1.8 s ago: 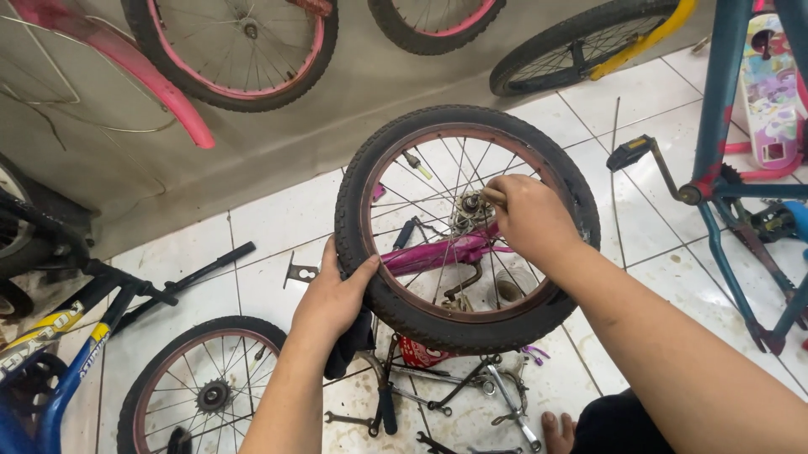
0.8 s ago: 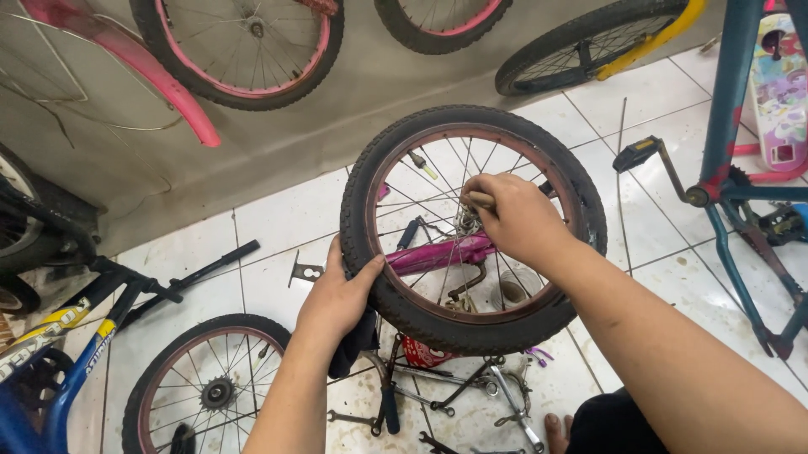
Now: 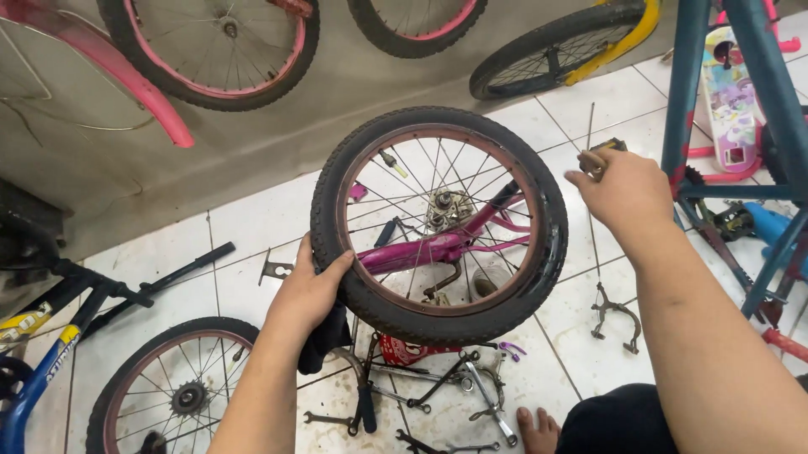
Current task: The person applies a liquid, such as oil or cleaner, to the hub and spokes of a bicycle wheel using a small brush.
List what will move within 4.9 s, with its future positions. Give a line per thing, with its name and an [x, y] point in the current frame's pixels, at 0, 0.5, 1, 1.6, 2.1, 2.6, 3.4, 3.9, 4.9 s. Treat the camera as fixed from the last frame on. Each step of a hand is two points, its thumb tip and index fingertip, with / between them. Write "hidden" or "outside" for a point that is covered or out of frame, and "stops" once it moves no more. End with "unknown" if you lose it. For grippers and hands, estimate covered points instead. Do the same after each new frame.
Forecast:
small wooden-handled brush: [590, 163] [578, 162] [533, 169] [498, 189] [592, 165] [580, 177] [424, 279] [436, 255] [497, 185]
dark cloth rag: [326, 338] [327, 339] [330, 337] [329, 338] [327, 338] [321, 337] [393, 289] [409, 278] [365, 249]
left hand: [347, 258]/[313, 233] [355, 250]/[314, 238] [358, 252]/[315, 239] [358, 252]/[315, 238] [349, 257]/[316, 232] [344, 249]/[295, 239] [410, 285]/[372, 227] [420, 295]/[377, 215] [338, 225]/[327, 194]
right hand: [573, 177]/[587, 166] [578, 173]/[574, 154] [522, 174]/[523, 166] [484, 197]/[484, 190] [596, 182]/[590, 142] [583, 186]/[571, 165] [422, 285]/[412, 275] [431, 267]/[409, 210] [462, 183]/[466, 181]

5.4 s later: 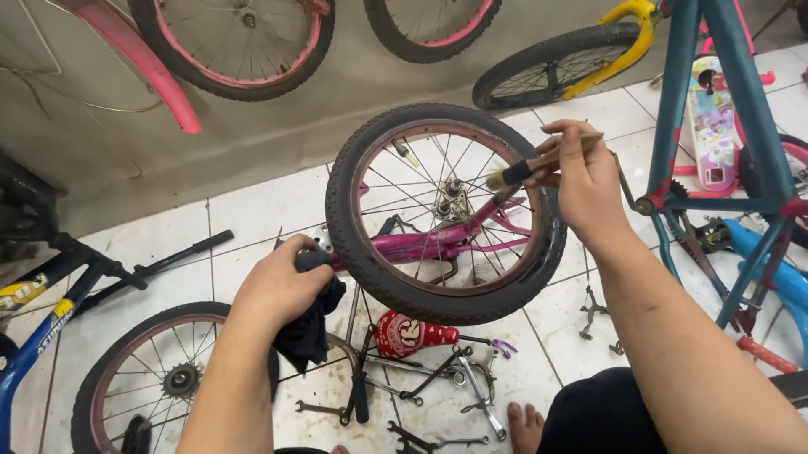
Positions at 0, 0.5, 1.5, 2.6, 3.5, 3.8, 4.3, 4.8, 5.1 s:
small wooden-handled brush: [540, 161] [518, 159] [530, 161] [507, 186] [538, 172] [565, 185] [569, 185] stops
dark cloth rag: [309, 315] [328, 275] [328, 280] [331, 274] [331, 278] [328, 276] [325, 274] stops
left hand: [327, 274]/[319, 253] [353, 224]/[322, 211] [355, 231]/[320, 214] [353, 229]/[318, 220] [353, 227]/[318, 223] [350, 225]/[315, 221] [346, 222]/[312, 222] [354, 222]/[313, 223] [349, 218]/[305, 208]
right hand: [576, 123]/[544, 129] [564, 131]/[534, 141] [570, 127]/[546, 148] [522, 159]/[511, 174] [579, 144]/[560, 157] [582, 148]/[575, 168] [577, 152]/[574, 169] [588, 146]/[581, 161] [586, 148]/[576, 173]

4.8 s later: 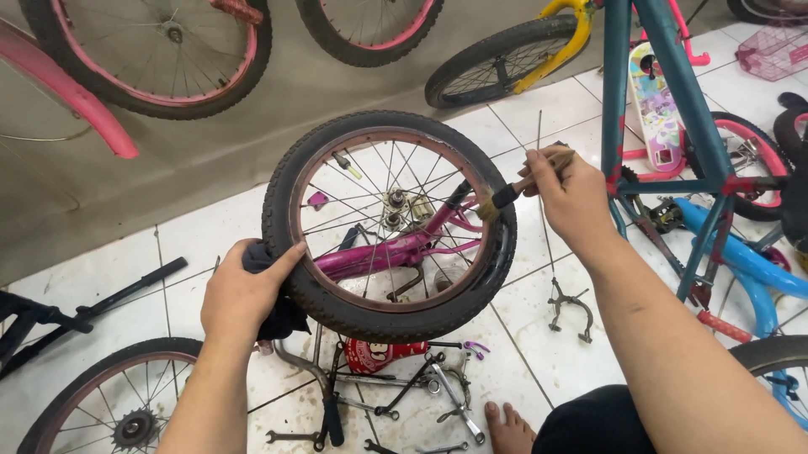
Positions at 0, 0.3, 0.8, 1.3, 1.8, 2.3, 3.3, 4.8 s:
small wooden-handled brush: [521, 187] [522, 189] [514, 177] [504, 170] [486, 168] [477, 169] [489, 176] [430, 161]
dark cloth rag: [279, 301] [274, 303] [271, 307] [273, 309] [274, 314] [280, 316] [287, 317] [291, 316]
left hand: [302, 246]/[262, 249] [295, 243]/[250, 235] [289, 254]/[253, 232] [289, 252]/[265, 267] [291, 256]/[271, 270] [293, 260]/[272, 264] [306, 255]/[285, 264] [301, 258]/[288, 270]
right hand: [531, 147]/[528, 162] [529, 150]/[524, 175] [514, 153]/[507, 169] [493, 168]/[496, 163] [482, 175]/[478, 163] [476, 176]/[469, 169] [480, 174]/[481, 171] [420, 169]/[418, 160]

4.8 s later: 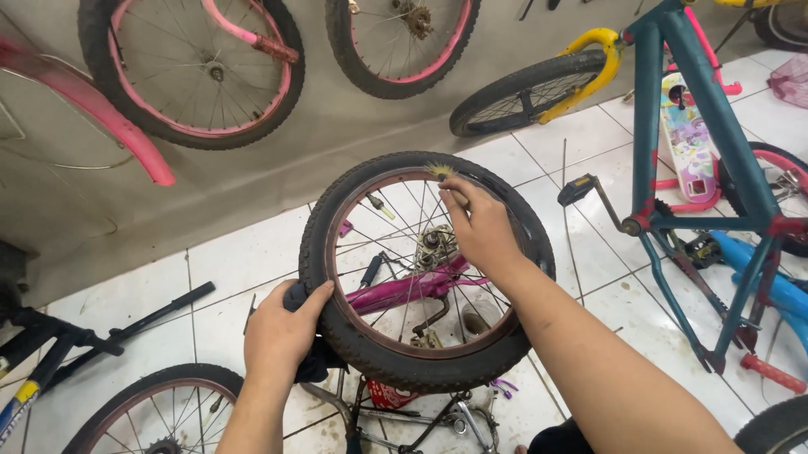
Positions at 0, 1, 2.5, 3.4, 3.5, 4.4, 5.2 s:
small wooden-handled brush: [454, 190] [432, 179] [380, 229] [383, 247] [384, 236] [392, 228] [395, 236]
left hand: [326, 287]/[312, 296] [341, 284]/[320, 289] [344, 284]/[319, 289] [331, 277]/[318, 286] [331, 278]/[318, 286] [329, 274]/[317, 283] [327, 271]/[317, 281]
right hand: [445, 199]/[443, 189] [429, 186]/[425, 180] [369, 246]/[360, 235] [385, 249]/[374, 251] [395, 235]/[386, 239] [401, 225]/[394, 226] [409, 229]/[398, 236]

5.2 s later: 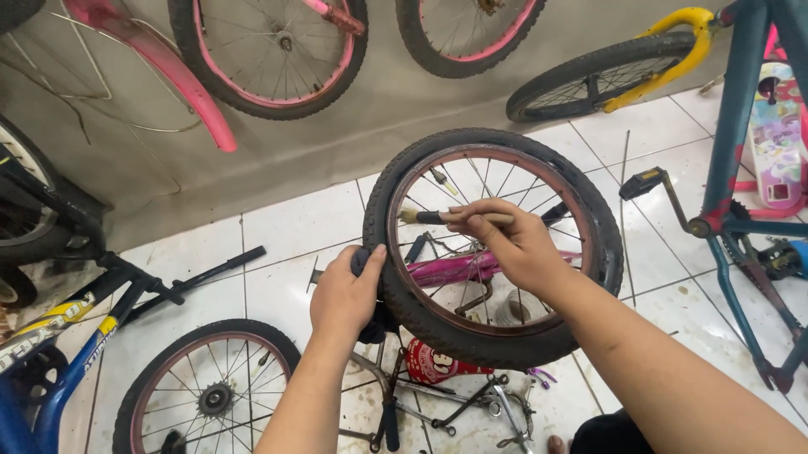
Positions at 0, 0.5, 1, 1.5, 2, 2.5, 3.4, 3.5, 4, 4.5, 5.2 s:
small wooden-handled brush: [454, 218] [464, 257] [484, 272] [481, 292] [483, 291] [502, 268] [576, 278] [597, 259] [574, 272] [599, 245] [600, 241]
dark cloth rag: [375, 310] [372, 302] [373, 296] [373, 290] [374, 290] [374, 291] [365, 294] stops
left hand: [381, 248]/[367, 258] [376, 243]/[367, 254] [373, 236]/[362, 246] [369, 231]/[361, 242] [369, 232]/[362, 244] [370, 233]/[362, 247] [366, 235]/[354, 250] stops
right hand: [469, 212]/[457, 219] [480, 231]/[465, 241] [493, 245]/[483, 253] [505, 265]/[492, 274] [509, 266]/[492, 274] [522, 240]/[504, 253] [574, 241]/[576, 243] [604, 221]/[603, 224] [560, 253]/[560, 252] [613, 207]/[608, 208] [607, 212]/[602, 210]

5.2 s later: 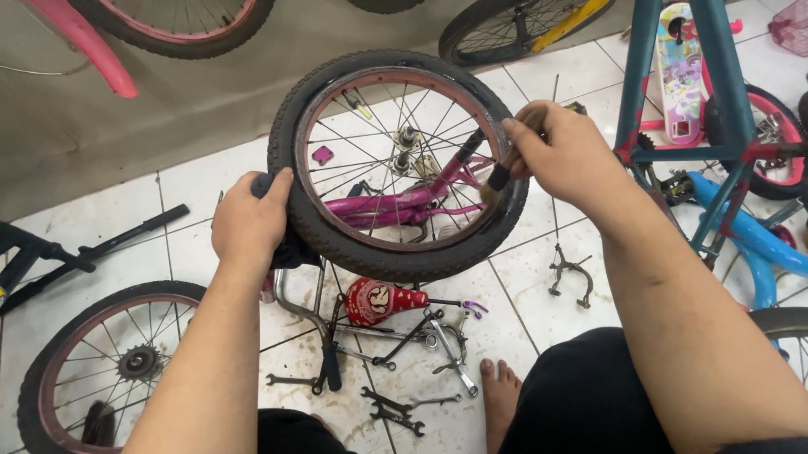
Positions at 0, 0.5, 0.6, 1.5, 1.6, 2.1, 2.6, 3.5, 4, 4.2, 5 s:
small wooden-handled brush: [510, 159] [509, 157] [506, 158] [512, 108] [511, 111] [535, 129] [545, 184] [475, 221] [469, 237] [468, 243] hidden
right hand: [512, 126]/[511, 130] [504, 132]/[505, 135] [503, 128]/[502, 135] [518, 98]/[517, 100] [515, 97]/[515, 102] [545, 89]/[540, 106] [563, 154]/[558, 167] [476, 216]/[480, 213] [497, 233]/[500, 231] [499, 240]/[502, 238] [506, 268]/[510, 266]

